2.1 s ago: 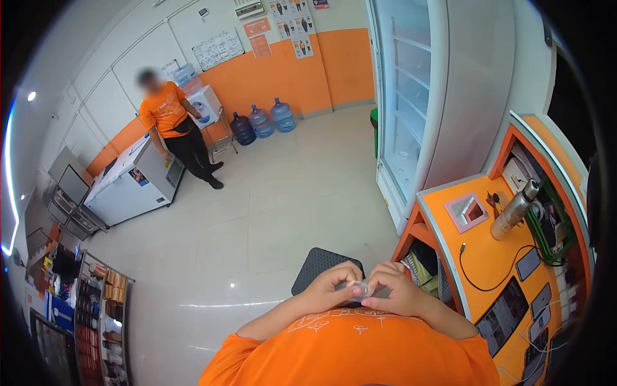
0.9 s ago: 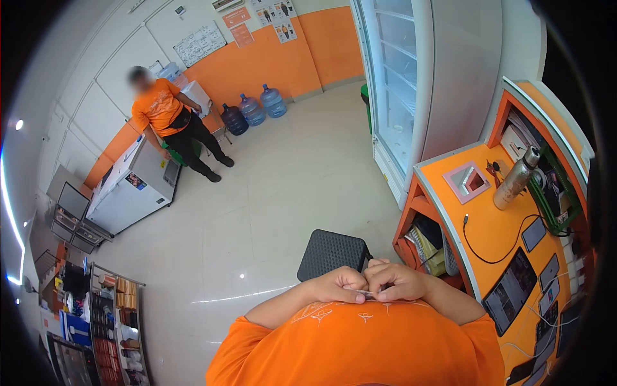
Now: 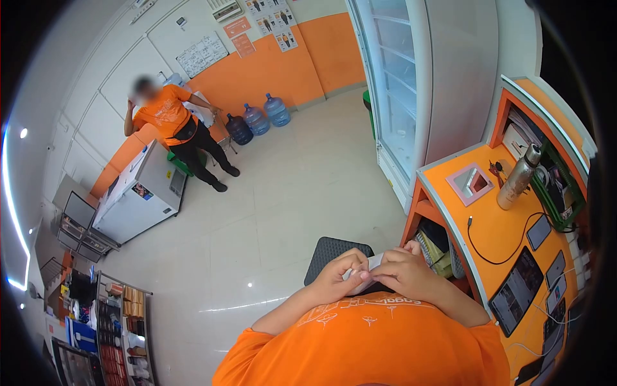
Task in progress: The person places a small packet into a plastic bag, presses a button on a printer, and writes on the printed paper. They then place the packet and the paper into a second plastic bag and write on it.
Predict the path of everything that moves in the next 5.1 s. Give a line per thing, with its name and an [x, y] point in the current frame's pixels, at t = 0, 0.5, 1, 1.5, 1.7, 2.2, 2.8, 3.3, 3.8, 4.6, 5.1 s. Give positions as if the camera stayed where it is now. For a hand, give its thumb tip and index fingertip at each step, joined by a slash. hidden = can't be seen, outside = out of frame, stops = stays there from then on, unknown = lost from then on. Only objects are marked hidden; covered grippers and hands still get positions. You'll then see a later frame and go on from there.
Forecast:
clear plastic wrapper bag: [366, 272] [373, 270] [373, 268] [372, 281] [371, 281] [326, 189] [366, 255] [375, 257] [381, 262] [382, 261] [384, 270]
stack of whitish plastic bags: hidden hidden hidden hidden hidden [330, 197] [367, 261] [377, 263] [383, 268] [384, 269] [386, 277]
left hand: [366, 273]/[353, 278] [370, 278]/[371, 274] [367, 277]/[366, 275] [367, 294]/[367, 294] [365, 295]/[365, 297] [345, 211]/[343, 210] [377, 276]/[380, 266] [363, 239]/[357, 227] [371, 240]/[368, 233] [374, 249]/[374, 242] [378, 255]/[378, 248]
right hand: [378, 281]/[375, 275] [385, 272]/[386, 276] [376, 279]/[378, 278] [374, 300]/[378, 297] [374, 301]/[379, 299] [376, 213]/[372, 185] [377, 240]/[372, 243] [382, 247]/[384, 245] [384, 242]/[388, 236] [384, 253]/[385, 243] [386, 254]/[387, 249]

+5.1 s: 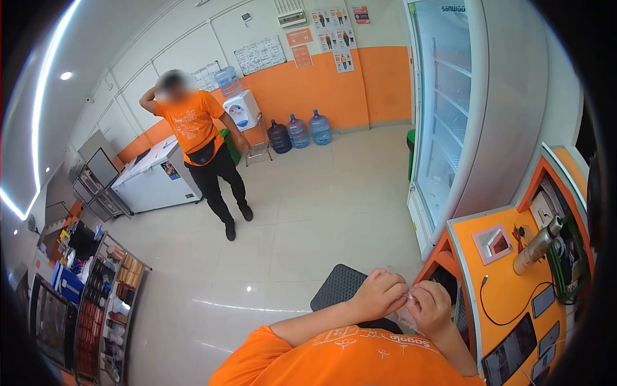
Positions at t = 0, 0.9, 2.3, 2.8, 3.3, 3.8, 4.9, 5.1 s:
clear plastic wrapper bag: [406, 311] [414, 282] [399, 311] [389, 317] [397, 313] [396, 314] [445, 316] [415, 311]
stack of whitish plastic bags: [406, 317] hidden hidden [387, 323] [397, 317] [399, 320] [397, 313] [371, 306]
left hand: [404, 296]/[406, 289] [407, 282]/[404, 277] [387, 305]/[393, 298] [382, 300]/[381, 292] [381, 300]/[387, 289] [388, 291]/[389, 283] [365, 304]/[387, 297] [357, 301]/[370, 294]
right hand: [412, 296]/[415, 292] [409, 278]/[417, 267] [403, 295]/[405, 290] [397, 295]/[402, 289] [414, 285]/[413, 281] [401, 294]/[404, 288] [425, 332]/[428, 328] [402, 329]/[415, 328]

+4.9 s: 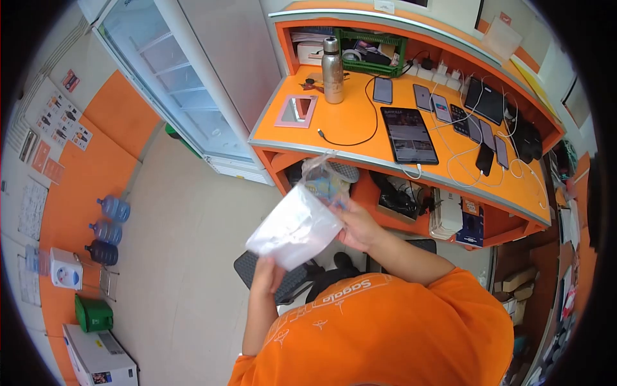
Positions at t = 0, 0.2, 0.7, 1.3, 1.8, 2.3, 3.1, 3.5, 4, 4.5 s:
clear plastic wrapper bag: [323, 181] [305, 211] [323, 237] [289, 189] [344, 100] hidden hidden hidden [305, 265] [318, 292]
stack of whitish plastic bags: [294, 229] [277, 251] [281, 266] [284, 200] [399, 93] [322, 102] [269, 224] [277, 220] [283, 238] [260, 268]
black woven-top plastic stool: [262, 272] [262, 272] [262, 272] [262, 272] [262, 272] [262, 272] [273, 272] [289, 276] [276, 285] [264, 264]
left hand: [269, 257]/[276, 233] [262, 264]/[264, 247] [265, 278]/[267, 267] [258, 211]/[258, 208] [317, 111]/[318, 110] [297, 128]/[282, 121] [297, 266]/[280, 265] [313, 277]/[293, 269] [304, 281]/[288, 275] [347, 285]/[349, 294]
right hand: [328, 207]/[326, 203] [316, 230]/[322, 217] [316, 252]/[307, 246] [302, 184]/[296, 178] [412, 88]/[411, 87] [338, 92]/[335, 90] [278, 219]/[277, 215] [282, 218]/[281, 217] [286, 228]/[283, 226] [261, 253]/[257, 249]

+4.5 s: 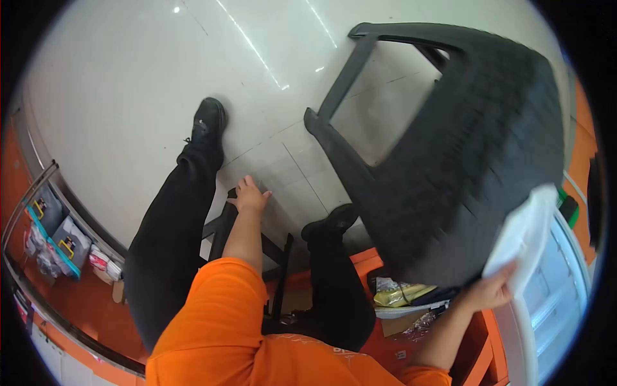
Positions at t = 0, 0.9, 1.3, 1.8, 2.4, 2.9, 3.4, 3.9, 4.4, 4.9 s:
clear plastic wrapper bag: [321, 307] [132, 238] hidden hidden hidden hidden [81, 371] hidden hidden hidden
left hand: [267, 194]/[248, 181] [100, 239]/[100, 207] unknown
right hand: [511, 265]/[517, 257] [514, 281]/[525, 288] unknown

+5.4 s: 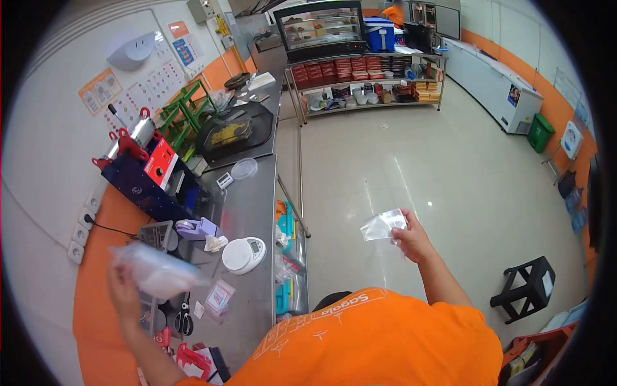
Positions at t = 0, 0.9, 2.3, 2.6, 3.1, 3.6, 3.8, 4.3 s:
clear plastic wrapper bag: [384, 227] [480, 253] [453, 252] [454, 254] [451, 256] [442, 268] [454, 262] [447, 257]
small printed pack of plastic bags: [159, 271] [420, 244] [432, 253] [435, 250] [438, 252] [433, 267] [444, 263] [440, 262]
left hand: [127, 267]/[126, 261] [438, 222]/[441, 222] [445, 237]/[448, 232] [445, 236]/[448, 232] [447, 241]/[451, 239] [443, 263]/[446, 263] [451, 260]/[455, 259] [449, 260]/[455, 259]
right hand: [394, 225]/[390, 216] [492, 245]/[489, 234] [451, 253]/[450, 241] [449, 265]/[446, 245] [441, 267]/[439, 250] [441, 275]/[440, 262] [449, 266]/[442, 261] [442, 267]/[441, 255]

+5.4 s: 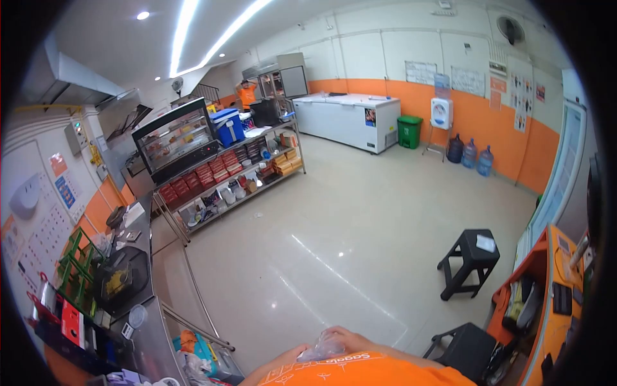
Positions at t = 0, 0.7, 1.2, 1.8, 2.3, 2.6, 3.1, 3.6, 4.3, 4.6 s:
clear plastic wrapper bag: [326, 345] [303, 365] outside outside outside outside outside outside hidden outside
small printed pack of plastic bags: [314, 352] [304, 371] outside outside outside outside outside outside hidden hidden
left hand: [314, 361]/[317, 350] [293, 379]/[294, 361] outside outside outside outside outside outside outside outside
right hand: [329, 353]/[321, 339] [295, 372]/[289, 362] outside outside outside outside outside outside outside outside

